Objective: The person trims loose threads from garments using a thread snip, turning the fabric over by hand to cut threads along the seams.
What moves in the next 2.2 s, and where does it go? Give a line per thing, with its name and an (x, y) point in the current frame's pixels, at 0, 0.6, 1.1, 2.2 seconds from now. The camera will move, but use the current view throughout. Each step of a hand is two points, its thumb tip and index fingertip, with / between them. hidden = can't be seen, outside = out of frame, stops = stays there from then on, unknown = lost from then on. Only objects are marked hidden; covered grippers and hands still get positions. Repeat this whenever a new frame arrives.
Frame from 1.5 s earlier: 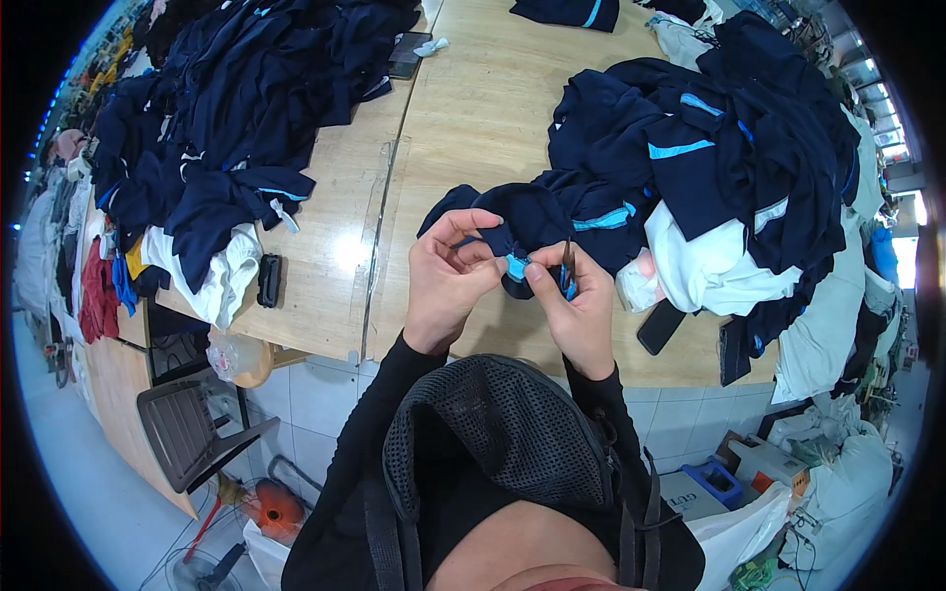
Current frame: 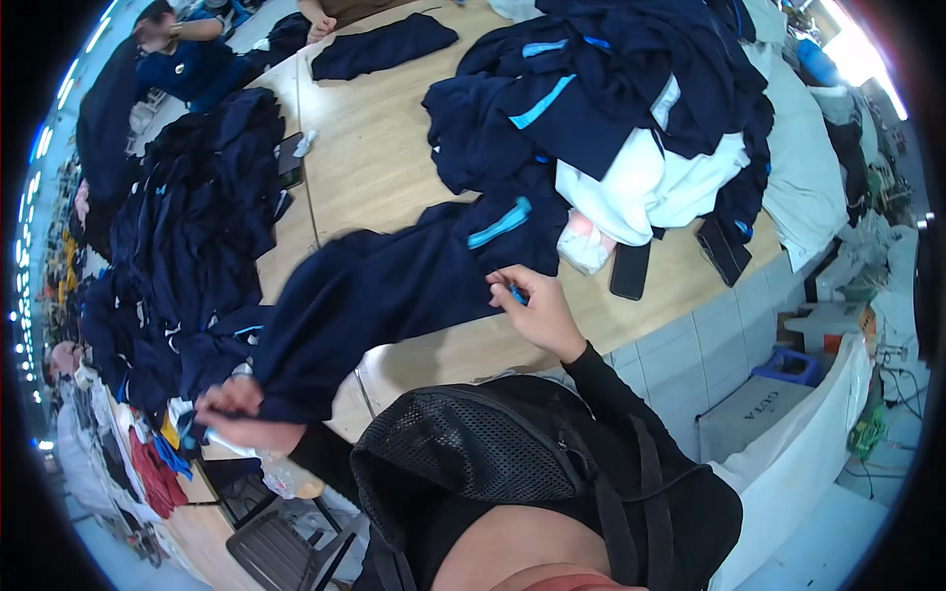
navy garment with light blue trim: (392, 288) (374, 319) (372, 311) (348, 321)
blue thread snip: (514, 291) (476, 277) stops
left hand: (193, 418)/(208, 401) (379, 302)/(386, 310) (380, 291)/(392, 304) (356, 316)/(383, 308)
right hand: (495, 290)/(494, 279) (522, 266)/(520, 254) (574, 218)/(577, 213) (424, 331)/(418, 326)

